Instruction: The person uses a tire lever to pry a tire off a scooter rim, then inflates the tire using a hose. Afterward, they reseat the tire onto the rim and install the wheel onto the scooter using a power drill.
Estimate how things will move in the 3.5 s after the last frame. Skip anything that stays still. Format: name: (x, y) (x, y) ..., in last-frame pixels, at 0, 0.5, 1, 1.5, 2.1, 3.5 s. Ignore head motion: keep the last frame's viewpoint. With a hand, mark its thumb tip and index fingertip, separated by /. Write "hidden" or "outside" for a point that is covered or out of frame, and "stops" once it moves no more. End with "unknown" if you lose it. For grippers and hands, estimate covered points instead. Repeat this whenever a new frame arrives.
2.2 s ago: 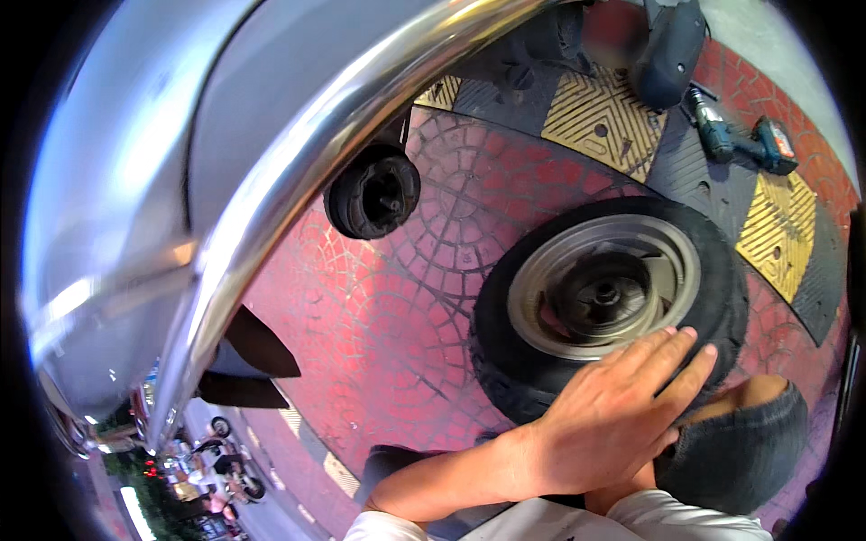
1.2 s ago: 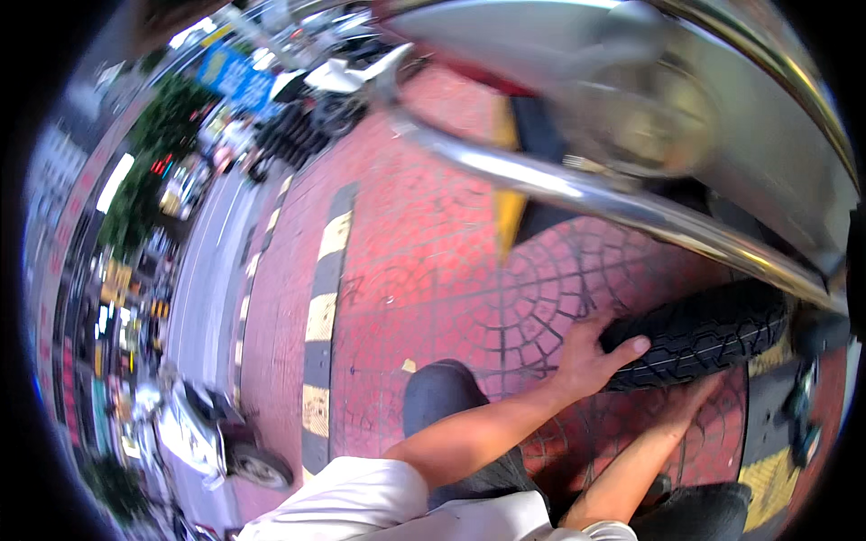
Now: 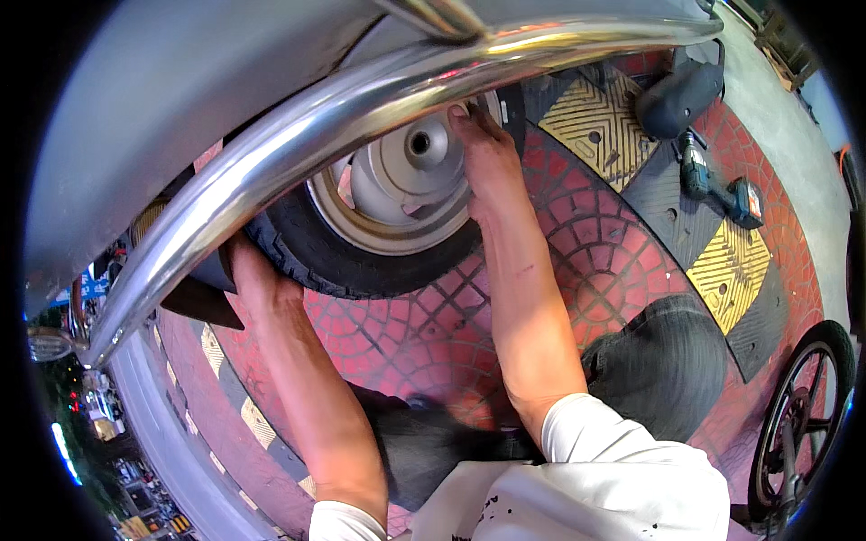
scooter wheel with black tire and silver rim: (395, 165) (389, 156) (375, 136) (377, 130) (375, 137) (360, 170)
left hand: (226, 206)/(248, 185) (227, 201)/(248, 179) (229, 183)/(244, 163) (271, 207)/(285, 182) (285, 213)/(310, 186) (304, 301)/(331, 294)
right hand: (456, 111)/(465, 108) (418, 128)/(456, 106) (395, 130)/(463, 105) (382, 147)/(459, 86) (380, 146)/(451, 75) (633, 156)/(640, 151)

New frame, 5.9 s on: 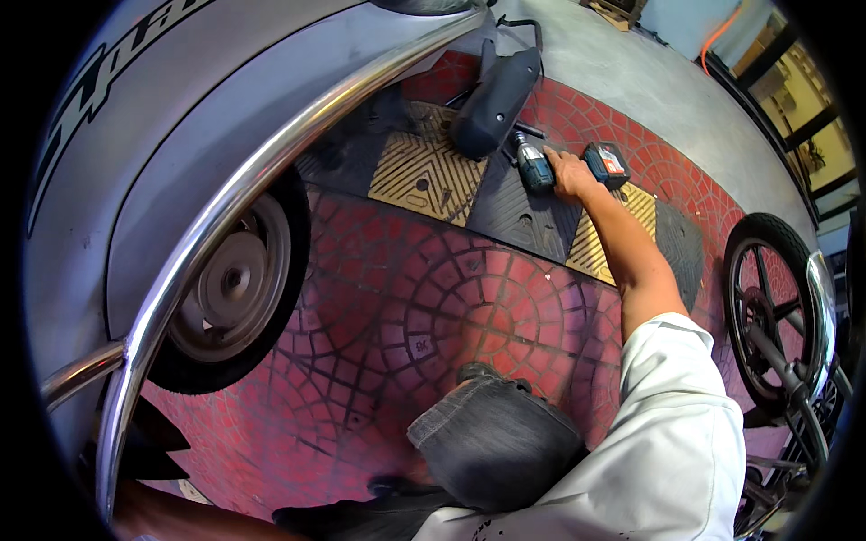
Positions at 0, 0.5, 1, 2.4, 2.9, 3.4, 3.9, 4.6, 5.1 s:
blue cordless impact wrench: (566, 166) (562, 204) (341, 370) (239, 385) (237, 385) (242, 380) (237, 379) (247, 361) (225, 396)
right hand: (559, 184)/(549, 148) (553, 211)/(559, 175) (422, 336)/(385, 307) (306, 309)/(307, 296) (301, 306)/(305, 297) (302, 304)/(308, 297) (302, 307)/(301, 286) (309, 297)/(305, 286) (287, 316)/(291, 297)

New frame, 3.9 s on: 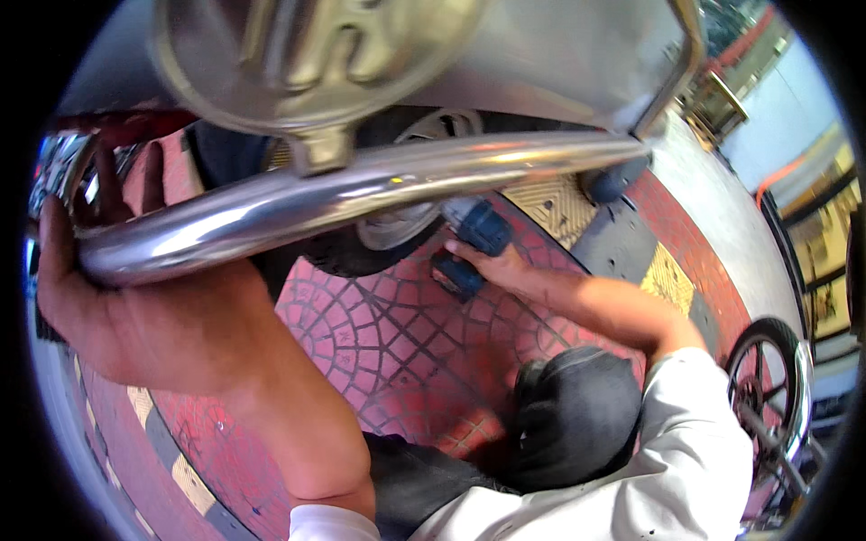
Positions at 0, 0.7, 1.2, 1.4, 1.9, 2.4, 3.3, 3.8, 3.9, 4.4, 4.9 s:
scooter wheel with black tire and silver rim: (399, 206) (399, 206) (399, 206) (393, 187) (398, 189) (396, 187) (388, 210) (396, 224) (398, 227) (393, 216) (391, 210)
blue cordless impact wrench: (470, 243) (470, 234) (458, 241) (456, 240) (459, 242) (457, 241) (456, 249) (463, 263) (468, 258) (468, 246) (458, 245)
left hand: (44, 244)/(62, 159) (114, 201)/(81, 163) (352, 296)/(319, 286) (346, 270)/(301, 256) (364, 270)/(309, 255) (354, 272)/(295, 271) (349, 259)/(312, 254) (366, 258)/(320, 263) (374, 257)/(329, 258) (379, 254)/(329, 259) (386, 261)/(380, 268)
right hand: (451, 243)/(454, 227) (456, 240)/(455, 229) (435, 243)/(442, 231) (434, 241)/(442, 229) (437, 243)/(445, 234) (435, 242)/(440, 235) (432, 243)/(439, 245) (443, 244)/(447, 237) (447, 242)/(450, 226) (452, 237)/(457, 229) (440, 244)/(448, 230)

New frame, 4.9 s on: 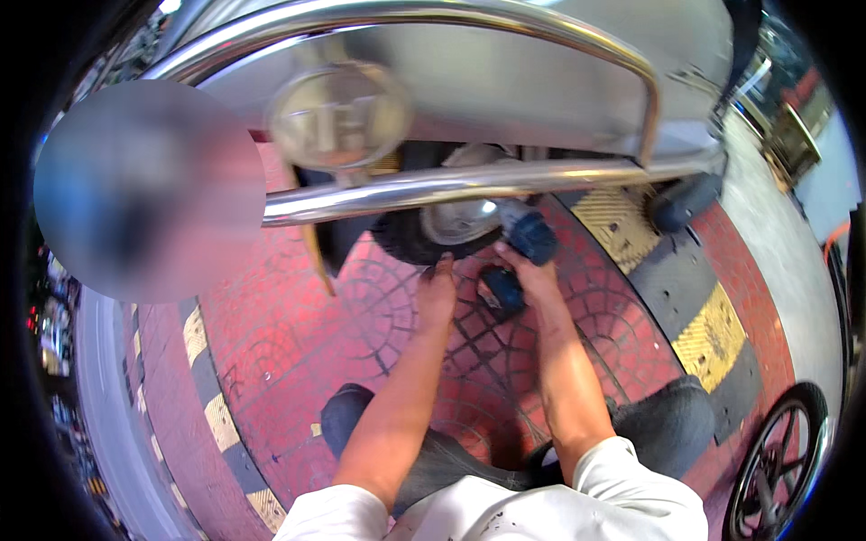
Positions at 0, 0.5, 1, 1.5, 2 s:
scooter wheel with black tire and silver rim: (457, 211) (469, 196) stops
blue cordless impact wrench: (516, 252) (509, 250) (571, 268) (719, 260) (730, 310)
left hand: (448, 256)/(443, 262) (481, 186)/(497, 191) (592, 203)/(607, 229) (598, 239)/(604, 242) (573, 253)/(569, 249)
right hand: (499, 248)/(509, 237) (492, 256)/(495, 241) (551, 296)/(576, 247) (697, 277)/(715, 232) (723, 310)/(727, 297)

